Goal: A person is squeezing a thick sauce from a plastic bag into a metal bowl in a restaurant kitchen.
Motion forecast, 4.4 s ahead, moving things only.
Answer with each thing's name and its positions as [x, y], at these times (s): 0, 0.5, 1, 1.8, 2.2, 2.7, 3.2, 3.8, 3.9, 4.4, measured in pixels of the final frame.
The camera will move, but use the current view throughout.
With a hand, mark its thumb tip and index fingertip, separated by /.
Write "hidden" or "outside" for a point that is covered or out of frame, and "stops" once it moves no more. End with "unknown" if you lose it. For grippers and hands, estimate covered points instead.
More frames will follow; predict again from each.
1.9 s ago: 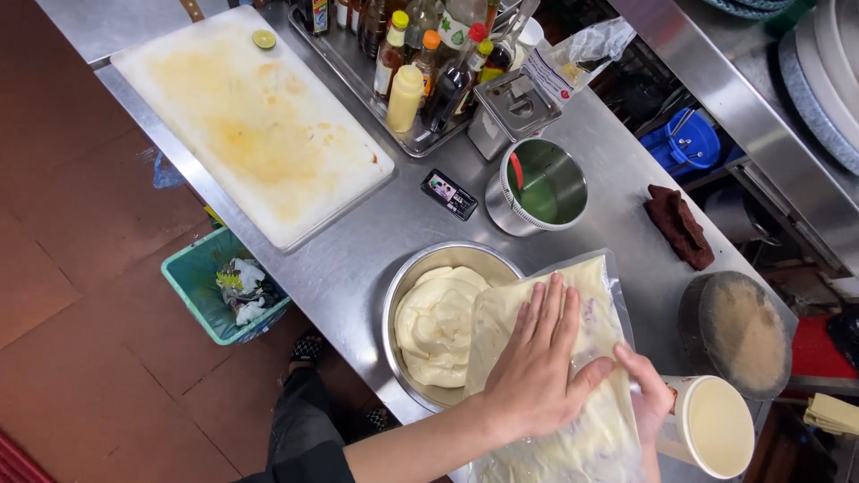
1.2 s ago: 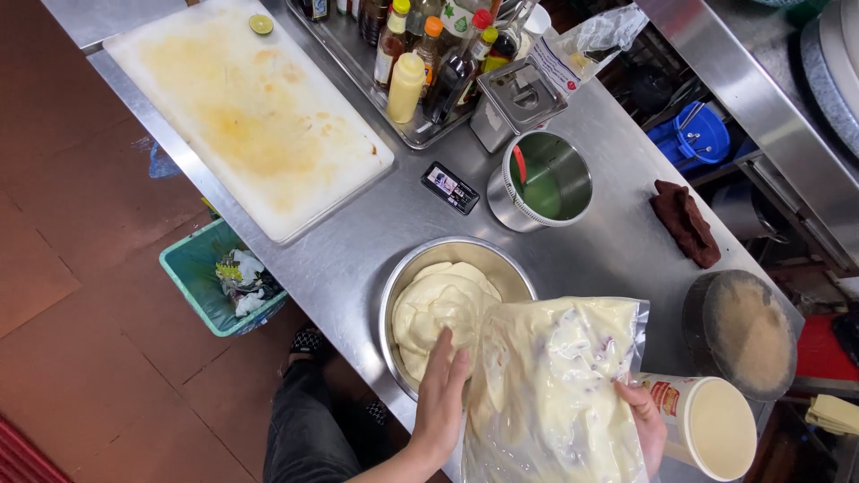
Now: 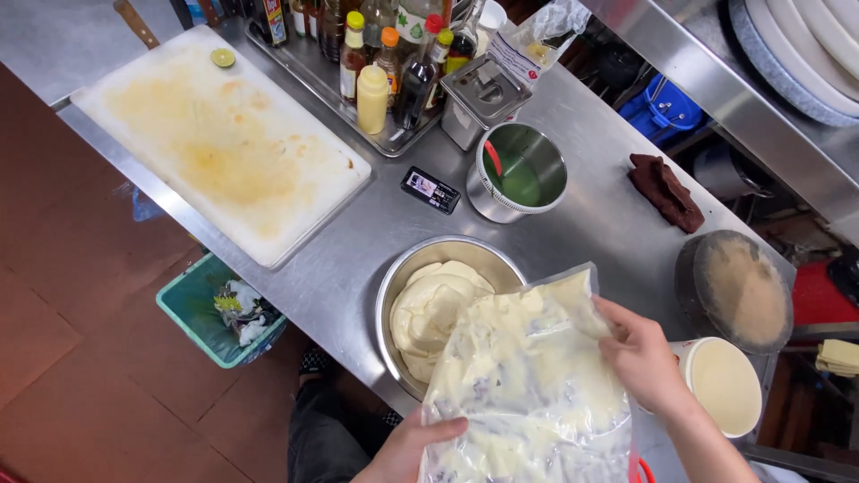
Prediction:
clear plastic bag of creamy sauce: [528, 389] [546, 384] [512, 379] [464, 353] [473, 338] [483, 331] [454, 335] [470, 331] [469, 328] [459, 313]
left hand: [467, 419]/[476, 389] [479, 459]/[483, 427] [418, 418]/[444, 391] [380, 349]/[427, 340] [397, 351]/[419, 339] [430, 356]/[439, 369] [418, 344]/[449, 345] [415, 313]/[465, 306] [442, 296]/[478, 300] [447, 309]/[453, 317]
right hand: [608, 344]/[591, 299] [609, 334]/[589, 273] [596, 334]/[585, 271] [523, 378]/[542, 311] [527, 329]/[555, 290] [524, 314]/[517, 296] [512, 395]/[494, 300] [549, 442]/[519, 351] [524, 442]/[501, 341] [424, 407]/[424, 338]

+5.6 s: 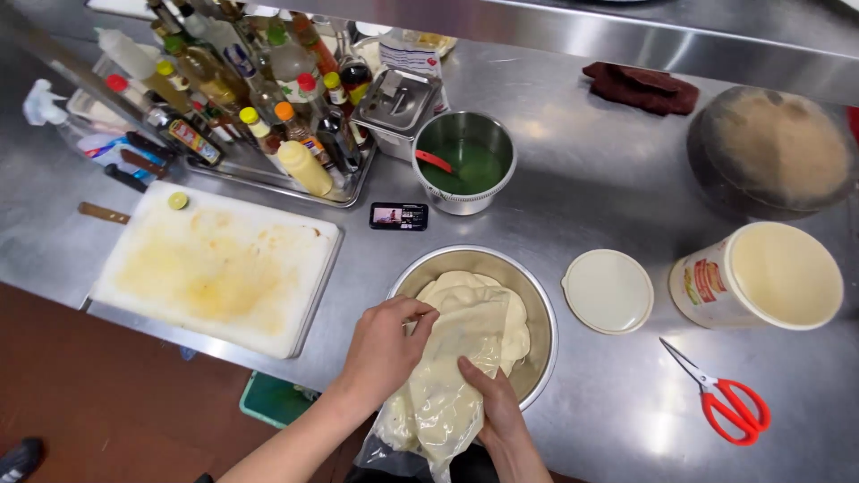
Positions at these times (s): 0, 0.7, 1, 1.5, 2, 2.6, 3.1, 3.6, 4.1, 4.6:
clear plastic bag of creamy sauce: [443, 378] [450, 380] [471, 397] [471, 394] [476, 399] [493, 380] [491, 381] [495, 383] [492, 382] [490, 377]
left hand: [435, 316]/[436, 318] [473, 381]/[472, 383] [488, 389]/[465, 368] [481, 383]/[453, 397] [469, 393]/[461, 417] [492, 385]/[480, 407] [491, 390]/[482, 419] [495, 395]/[480, 415] [492, 395]/[483, 401] [491, 396]/[479, 406]
right hand: [461, 361]/[457, 339] [469, 363]/[461, 357] [473, 360]/[459, 347] [465, 366]/[453, 362] [462, 355]/[455, 358] [474, 331]/[473, 346] [471, 333]/[473, 346] [481, 334]/[478, 350] [481, 344]/[462, 353] [475, 330]/[466, 340]

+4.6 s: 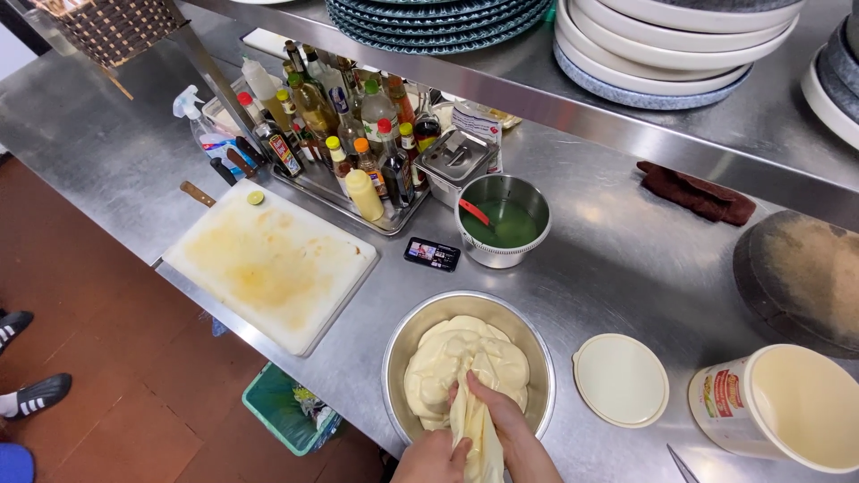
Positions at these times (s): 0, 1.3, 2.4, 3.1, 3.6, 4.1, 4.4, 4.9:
clear plastic bag of creamy sauce: [472, 423] [470, 438] [467, 423] [457, 417] [458, 412] [455, 417] [453, 426] [460, 416]
left hand: [469, 442]/[457, 450] [462, 447]/[452, 476] [463, 444]/[466, 449] [472, 434]/[476, 423] [465, 435]/[471, 422] [460, 431]/[465, 418] [462, 431]/[464, 407] [463, 421]/[472, 417]
right hand: [468, 371]/[459, 380] [460, 373]/[456, 389] [458, 368]/[462, 378] [462, 373]/[451, 384] [471, 363]/[465, 384] [460, 361]/[463, 379] [451, 393]/[441, 391] [447, 386]/[448, 387]

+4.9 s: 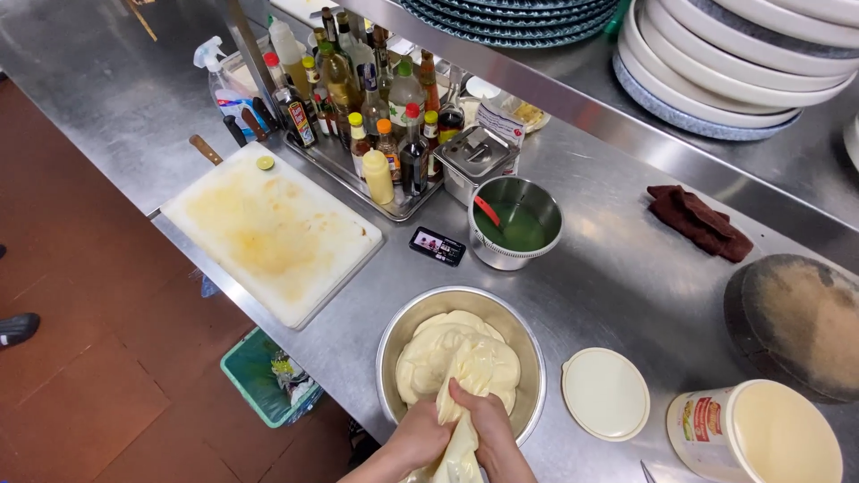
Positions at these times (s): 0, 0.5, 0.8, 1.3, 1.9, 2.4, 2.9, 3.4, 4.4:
clear plastic bag of creamy sauce: [459, 413] [454, 414] [459, 411] [458, 410] [463, 421] [456, 414] [458, 424] [452, 426] [469, 453]
left hand: [464, 419]/[471, 416] [466, 433]/[465, 428] [472, 431]/[468, 432] [471, 428]/[465, 436] [461, 426]/[468, 422] [459, 403]/[464, 406] [480, 440]/[480, 417] [481, 427]/[464, 432] [506, 454]/[507, 455]
right hand: [450, 382]/[449, 383] [449, 376]/[449, 389] [460, 372]/[462, 385] [466, 363]/[482, 393] [481, 359]/[477, 376] [458, 414]/[458, 389] [464, 447]/[467, 414] [443, 456]/[457, 437] [445, 469]/[454, 452]

